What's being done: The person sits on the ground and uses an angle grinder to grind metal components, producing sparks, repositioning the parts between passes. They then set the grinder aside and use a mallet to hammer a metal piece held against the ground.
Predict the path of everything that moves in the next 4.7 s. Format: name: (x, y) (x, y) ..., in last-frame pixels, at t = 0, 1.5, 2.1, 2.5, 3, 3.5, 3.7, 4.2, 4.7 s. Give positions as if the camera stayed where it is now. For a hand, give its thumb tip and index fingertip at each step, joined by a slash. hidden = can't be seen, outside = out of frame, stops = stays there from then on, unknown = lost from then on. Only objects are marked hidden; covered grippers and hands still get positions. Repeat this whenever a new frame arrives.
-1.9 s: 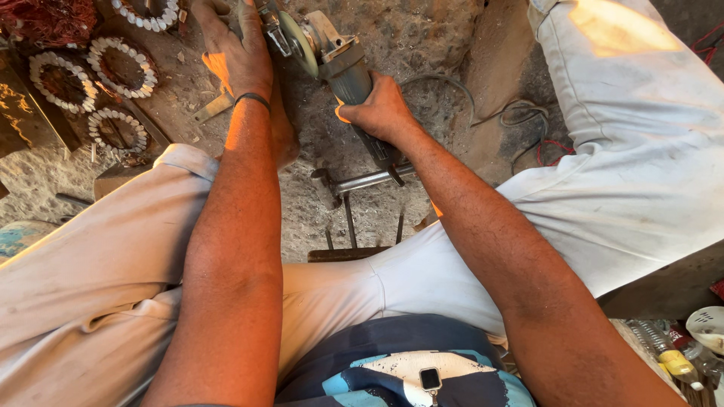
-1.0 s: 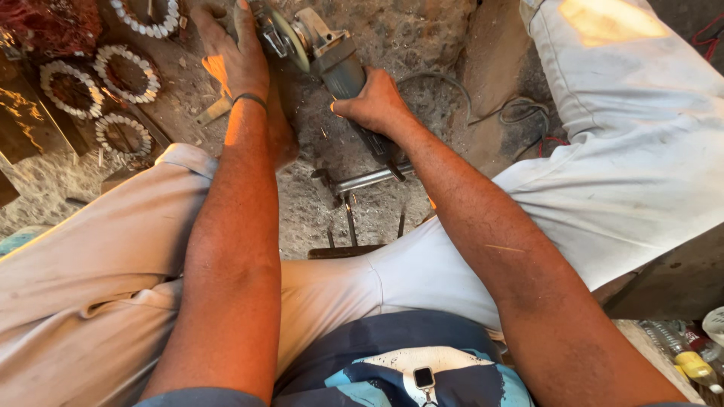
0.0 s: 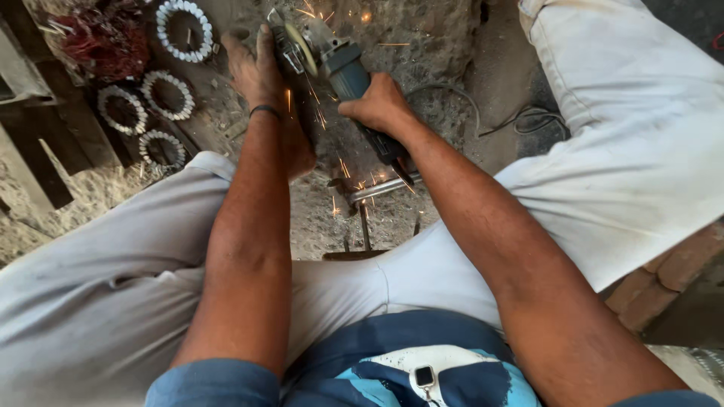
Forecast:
angle grinder: (347, 77) (403, 27) (396, 21) (401, 15) (403, 9) (403, 6) (404, 3) outside (398, 1)
small metal motor component: (291, 54) (285, 50) (285, 50) (285, 50) (279, 46) (278, 35) (250, 7) outside outside
left hand: (257, 5)/(228, 5) (409, 101)/(369, 50) (413, 80)/(359, 38) (421, 89)/(386, 39) (266, 0)/outside (273, 19)/(265, 17) (263, 32)/(250, 29) (214, 9)/outside (242, 8)/outside
right hand: (331, 106)/(354, 90) (371, 25)/(379, 28) (363, 36)/(406, 29) (379, 29)/(419, 12) (381, 26)/outside (383, 23)/outside (382, 22)/outside (389, 17)/outside (337, 103)/(346, 62)

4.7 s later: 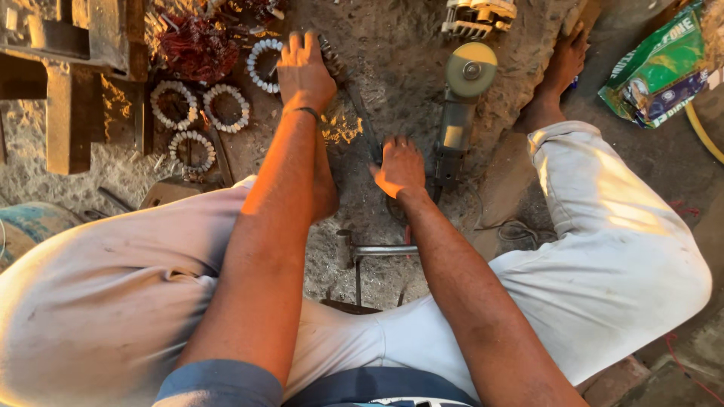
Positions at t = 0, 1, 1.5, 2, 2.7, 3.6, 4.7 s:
small metal motor component: (328, 59) (327, 73) (330, 102) (333, 109) (354, 112) stops
steel chisel: (364, 122) (383, 118) (428, 146) (440, 183) (448, 169) (394, 82) (419, 100)
metal-handled mallet: (376, 250) (376, 250) (376, 250) (376, 250) (376, 250) (376, 250) (366, 237)
left hand: (321, 66)/(311, 21) (301, 77)/(307, 55) (306, 43)/(302, 42) (327, 85)/(335, 58) (363, 102)/(336, 92) (415, 100)/(406, 71) (412, 112)/(420, 99)
right hand: (368, 165)/(388, 137) (397, 144)/(417, 128) (425, 145)/(443, 138) (450, 189)/(473, 189) (444, 168)/(465, 166) (405, 187)/(411, 169) (370, 250)/(373, 235)

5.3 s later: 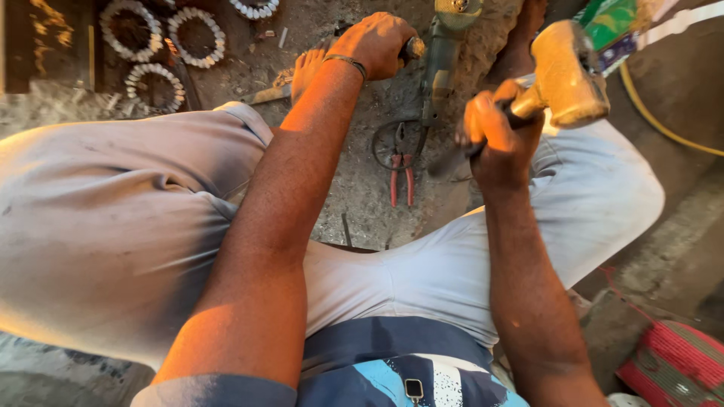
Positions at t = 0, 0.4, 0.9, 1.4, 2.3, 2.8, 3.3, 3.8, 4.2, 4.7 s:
steel chisel: (409, 49) (398, 52) (395, 39) (398, 34) (396, 49) (394, 49) (393, 46) (393, 41) stops
metal-handled mallet: (543, 93) (474, 65) (439, 83) (533, 59) (474, 66) (532, 86) (571, 103) (568, 82) (493, 47) (480, 45)
left hand: (396, 54)/(408, 41) (386, 56)/(399, 48) (388, 52)/(395, 34) (390, 51)/(398, 32) (388, 57)/(397, 45) (387, 59)/(393, 47) (386, 59)/(390, 47) (386, 55)/(394, 43) (388, 55)/(395, 41) (384, 50)/(391, 35)
right hand: (482, 105)/(492, 119) (433, 86)/(444, 85) (406, 103)/(418, 90) (473, 61)/(479, 73) (436, 82)/(432, 71) (465, 75)/(456, 58) (467, 74)/(473, 57) (461, 67)/(479, 62) (438, 70)/(449, 83) (430, 72)/(438, 88)

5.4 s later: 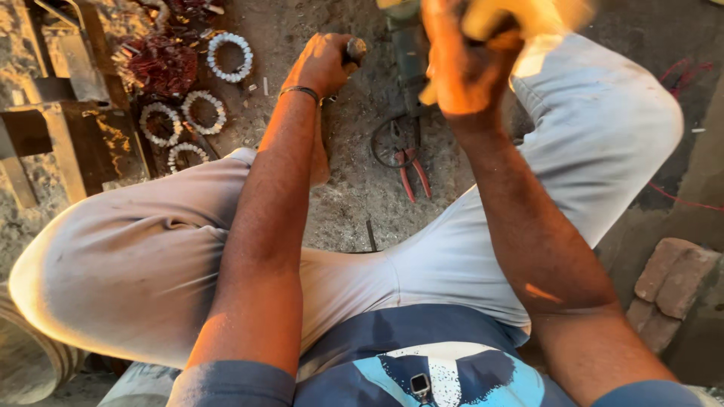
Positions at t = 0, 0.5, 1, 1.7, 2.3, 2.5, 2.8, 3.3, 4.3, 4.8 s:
steel chisel: (353, 51) (346, 52) (348, 58) (369, 74) (363, 70) (362, 70) (351, 56) (356, 59) (356, 58) (359, 51)
metal-handled mallet: (503, 17) (430, 21) (445, 25) (455, 56) (473, 57) (460, 85) (396, 59) (475, 54) (390, 53) (432, 38)
left hand: (352, 66)/(353, 54) (350, 66)/(352, 57) (348, 69)/(356, 64) (355, 81)/(365, 75) (355, 77)/(363, 73) (356, 75)/(365, 69) (350, 60)/(360, 52) (352, 67)/(360, 62) (363, 56)/(360, 45) (357, 65)/(363, 58)
right hand: (408, 53)/(417, 41) (395, 34)/(408, 43) (410, 23)/(427, 43) (434, 46)/(439, 51) (432, 77)/(444, 63) (406, 97)/(413, 85) (377, 85)/(392, 79) (421, 58)/(435, 61) (375, 90)/(396, 87) (399, 63)/(412, 81)

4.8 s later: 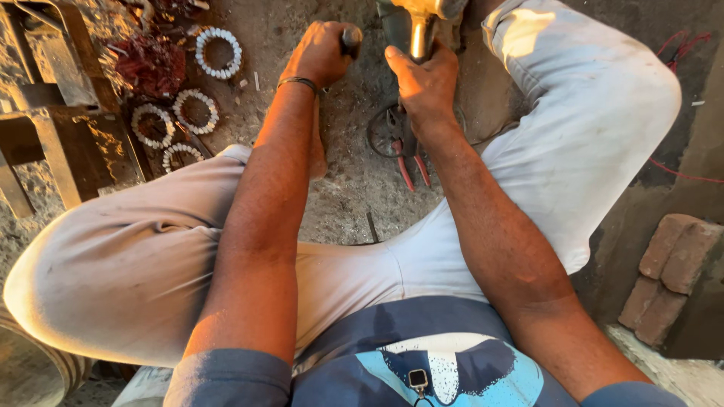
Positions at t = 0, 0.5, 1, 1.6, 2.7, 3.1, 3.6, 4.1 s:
steel chisel: (350, 40) (313, 18) (315, 40) (288, 37) (284, 19) (304, 39) (298, 37) (304, 32)
metal-handled mallet: (423, 20) (409, 23) (415, 23) (412, 27) (398, 16) (367, 29) (336, 33) (359, 12)
left hand: (348, 54)/(353, 46) (332, 31)/(314, 14) (308, 47)/(315, 29) (301, 48)/(281, 45) outside/(309, 11) (334, 25)/(320, 34) (329, 30)/(325, 24) (331, 22)/(322, 29)
right hand: (390, 48)/(405, 67) (379, 51)/(394, 62) (383, 50)/(397, 57) (381, 52)/(397, 61) (367, 45)/(385, 59) (349, 56)/(365, 59) (331, 64)/(341, 39) (339, 45)/(347, 32)

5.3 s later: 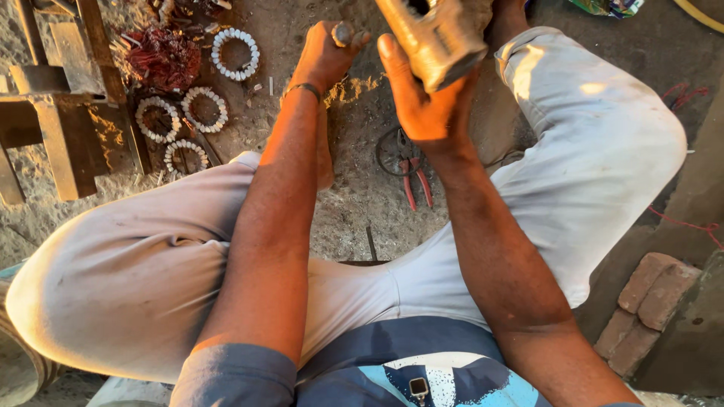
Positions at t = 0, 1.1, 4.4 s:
steel chisel: (342, 35) (345, 52) (275, 48)
metal-handled mallet: (436, 43) (432, 51) (372, 117)
left hand: (369, 32)/(349, 38) (368, 48)/(350, 56) unknown
right hand: (386, 55)/(403, 41) (381, 74)/(383, 60) (378, 136)/(385, 121)

